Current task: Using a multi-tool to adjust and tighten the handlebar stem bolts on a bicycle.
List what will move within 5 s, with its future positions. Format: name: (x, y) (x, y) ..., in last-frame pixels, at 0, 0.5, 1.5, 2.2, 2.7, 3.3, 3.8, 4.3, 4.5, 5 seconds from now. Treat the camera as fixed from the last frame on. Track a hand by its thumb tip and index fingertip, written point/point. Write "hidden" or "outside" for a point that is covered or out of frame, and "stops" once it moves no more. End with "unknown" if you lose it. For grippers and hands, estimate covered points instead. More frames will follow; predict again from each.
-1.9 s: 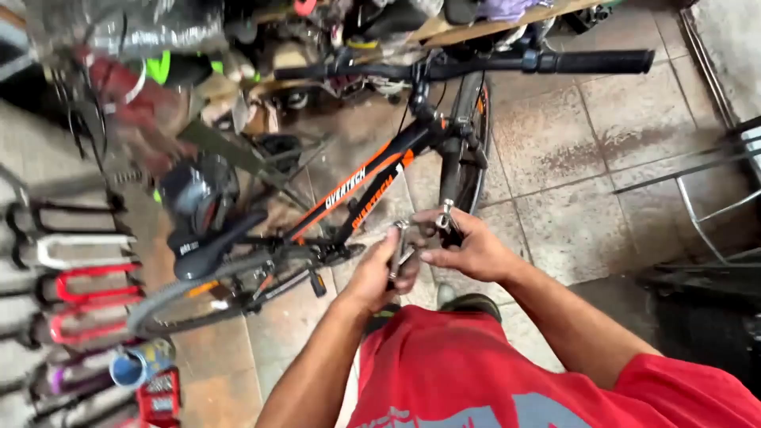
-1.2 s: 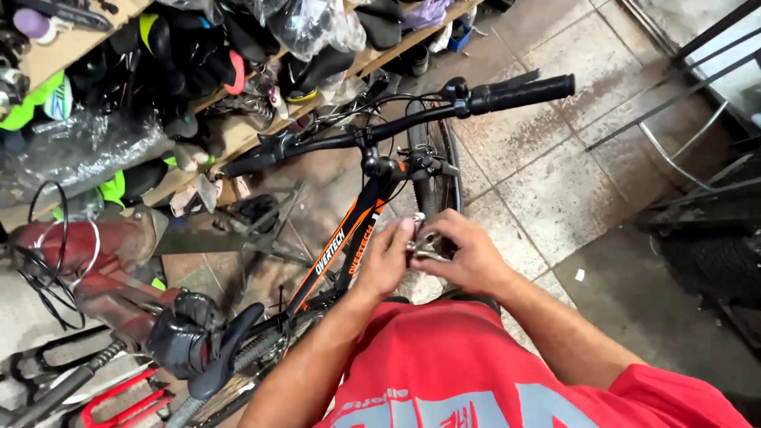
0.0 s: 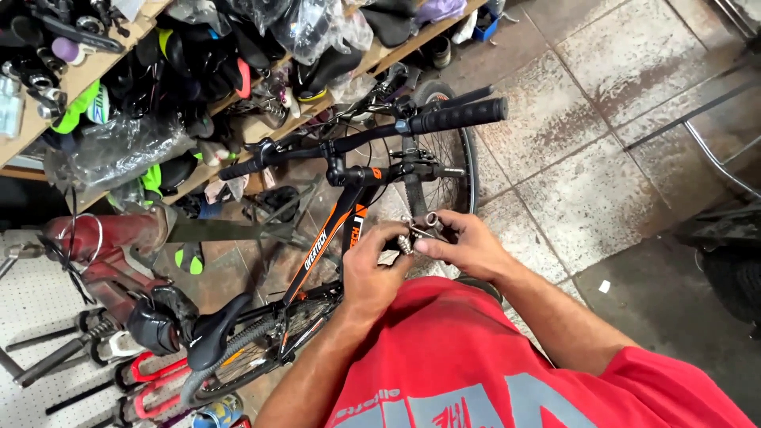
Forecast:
black and orange bicycle: (331, 226) (331, 226) (331, 226) (331, 226) (331, 226) (331, 226) (357, 225) (395, 276) (406, 275) (404, 279)
folding hex key multi-tool: (403, 243) (396, 266) (391, 266) (390, 267) (392, 257) (354, 284) (299, 244) (346, 244) (298, 144) (386, 249)
metal socket wrench and spanner bunch: (429, 225) (438, 227) (437, 228) (423, 269) (434, 249) (420, 162) (537, 186) (568, 340) (575, 354) (570, 348)
left hand: (409, 248)/(408, 230) (412, 272)/(400, 247) (405, 255)/(403, 253) (413, 266)/(417, 262) (419, 259)/(412, 275) (364, 263)/(367, 265) (313, 242)/(310, 219) (358, 244)/(357, 244) (320, 136)/(328, 149) (387, 247)/(399, 244)
right hand: (414, 245)/(417, 227) (427, 235)/(436, 244) (419, 242)/(426, 244) (428, 275)/(429, 262) (438, 273)/(434, 265) (405, 176)/(415, 162) (438, 206)/(476, 175) (529, 353)/(571, 352) (542, 362)/(581, 365) (533, 351)/(572, 360)

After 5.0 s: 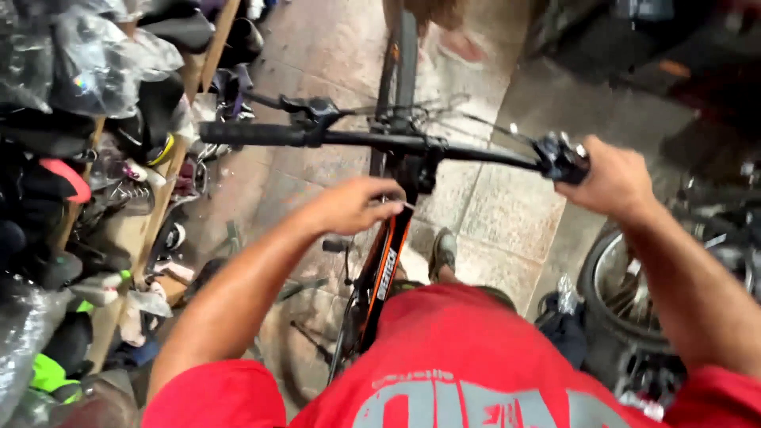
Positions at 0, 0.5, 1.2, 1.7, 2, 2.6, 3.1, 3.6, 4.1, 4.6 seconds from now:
black and orange bicycle: (394, 238) (400, 236) (381, 222) (375, 227) (380, 226) (386, 229) (383, 227) (385, 222) (380, 226) (346, 237)
folding hex key multi-tool: (390, 200) (389, 183) (368, 186) (362, 188) (378, 177) (374, 178) (376, 171) (270, 81) (246, 82) (358, 187)
metal socket wrench and spanner bunch: (578, 156) (586, 152) (559, 150) (551, 151) (550, 158) (554, 154) (555, 153) (559, 146) (550, 142) (505, 156)
left hand: (392, 195)/(396, 187) (401, 188)/(404, 181) (379, 174)/(382, 185) (389, 188)/(364, 202) (378, 183)/(367, 175) (387, 164)/(377, 186) (387, 160)/(375, 181) (279, 47)/(281, 81) (238, 75)/(262, 100) (368, 187)/(374, 201)
right hand: (556, 182)/(585, 163) (555, 183)/(586, 167) (536, 186)/(566, 164) (530, 179)/(561, 155) (534, 185)/(560, 161) (535, 180)/(566, 163) (541, 179)/(570, 170) (537, 181)/(568, 160) (530, 184)/(562, 158) (483, 204)/(509, 177)

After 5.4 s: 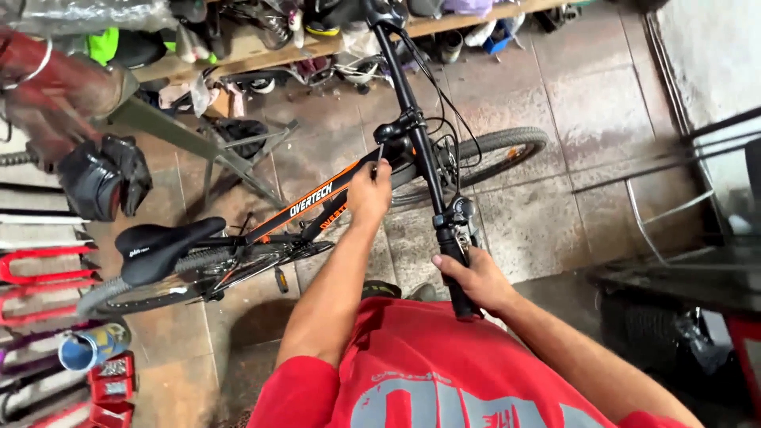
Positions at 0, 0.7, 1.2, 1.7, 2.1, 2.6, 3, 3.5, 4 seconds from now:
folding hex key multi-tool: (377, 166) (389, 163) (394, 166) (400, 168) (400, 166) (394, 166) (412, 180) (394, 169) (423, 215)
metal socket wrench and spanner bunch: (466, 252) (472, 245) (479, 251) (479, 246) (477, 249) (476, 247) (475, 252) (478, 247) (487, 249)
left hand: (383, 160)/(383, 167) (405, 171)/(388, 175) (391, 183)/(386, 185) (413, 175)/(391, 179) (412, 171)/(391, 175) (407, 163)/(408, 183) (387, 157)/(406, 171) (410, 169)/(392, 178) (412, 190)/(424, 214)
right hand: (434, 260)/(444, 275) (441, 265)/(451, 274) (449, 272)/(459, 278) (452, 265)/(459, 271) (449, 265)/(458, 270) (451, 271)/(462, 276) (451, 273)/(461, 278) (456, 272)/(464, 276) (461, 273)/(471, 279)

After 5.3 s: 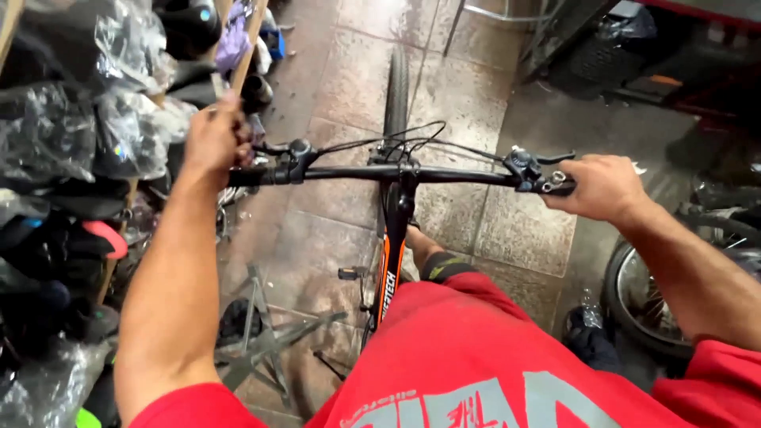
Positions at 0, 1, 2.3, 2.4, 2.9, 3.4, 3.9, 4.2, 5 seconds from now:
black and orange bicycle: (392, 252) (390, 244) (392, 243) (392, 242) (394, 240) (395, 238) (396, 239) (401, 238) (431, 233)
folding hex key multi-tool: (228, 105) (288, 194) (258, 185) (280, 199) (221, 111) (218, 104) (362, 201) (391, 198) (416, 206)
metal socket wrench and spanner bunch: (555, 182) (552, 174) (554, 178) (554, 175) (559, 168) (559, 165) (558, 164) (565, 166) (557, 177)
left hand: (222, 84)/(227, 118) (306, 196)/(293, 184) (279, 199)/(260, 196) (293, 205)/(272, 203) (252, 107)/(245, 124) (250, 94)/(245, 114) (376, 197)/(371, 198) (407, 198)/(403, 199) (441, 205)/(433, 204)
right hand: (543, 195)/(562, 176) (539, 193)/(566, 178) (538, 195)/(568, 181) (539, 194)/(569, 177) (540, 191)/(570, 173) (541, 188)/(571, 169) (539, 185)/(572, 167) (547, 179)/(566, 160) (551, 193)/(558, 168)

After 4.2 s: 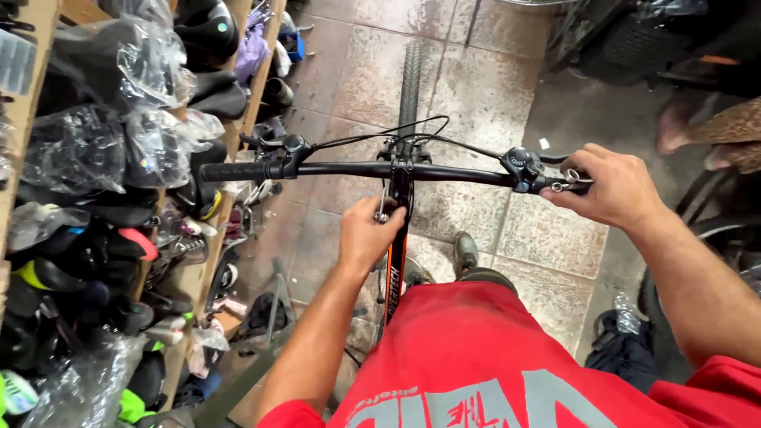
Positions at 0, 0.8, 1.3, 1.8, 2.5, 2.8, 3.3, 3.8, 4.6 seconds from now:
black and orange bicycle: (397, 250) (424, 247) (449, 202) (432, 225) (416, 229) (418, 233) (417, 238) (411, 243) (395, 274)
folding hex key multi-tool: (382, 213) (406, 222) (448, 232) (404, 232) (389, 213) (397, 214) (384, 218) (228, 157) (231, 198)
metal socket wrench and spanner bunch: (566, 181) (557, 193) (521, 231) (607, 188) (561, 192) (560, 192) (559, 189) (596, 175) (629, 159)
left hand: (397, 213)/(394, 213) (432, 220)/(424, 219) (479, 232)/(457, 224) (401, 211)/(401, 224) (405, 200)/(387, 203) (398, 203)/(401, 218) (396, 212)/(384, 225) (259, 142)/(243, 159) (242, 180)/(238, 207)
right hand: (546, 195)/(568, 175) (551, 209)/(558, 183) (520, 219)/(509, 214) (595, 171)/(600, 168) (563, 201)/(561, 191) (563, 201)/(557, 186) (562, 198)/(559, 185) (587, 179)/(597, 192) (610, 167)/(618, 189)

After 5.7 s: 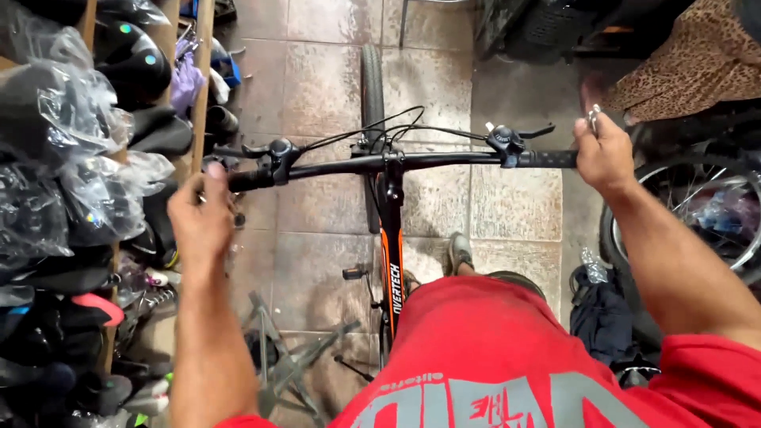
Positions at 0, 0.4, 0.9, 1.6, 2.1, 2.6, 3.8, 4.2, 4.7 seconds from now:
black and orange bicycle: (392, 247) (389, 247) (387, 257) (385, 258) (385, 256) (380, 264) (382, 255) (382, 243) (382, 247)
folding hex key multi-tool: (204, 194) (201, 187) (270, 251) (271, 259) (242, 236) (162, 161) (138, 148) (252, 229) (336, 233)
metal socket wrench and spanner bunch: (594, 119) (591, 107) (587, 124) (584, 127) (581, 121) (576, 122) (571, 107) (574, 107) (581, 105)
left hand: (224, 172)/(232, 208) (224, 161)/(224, 195) (290, 250)/(279, 255) (291, 273)/(271, 272) (261, 247)/(252, 245) (191, 164)/(187, 173) (180, 142)/(189, 174) (273, 236)/(258, 219) (344, 227)/(350, 220)
right hand: (579, 123)/(581, 142) (579, 109)/(574, 123) (578, 126)/(571, 138) (571, 129)/(565, 142) (568, 124)/(565, 137) (564, 126)/(563, 139) (560, 116)/(557, 123) (560, 112)/(558, 117) (565, 113)/(565, 132)

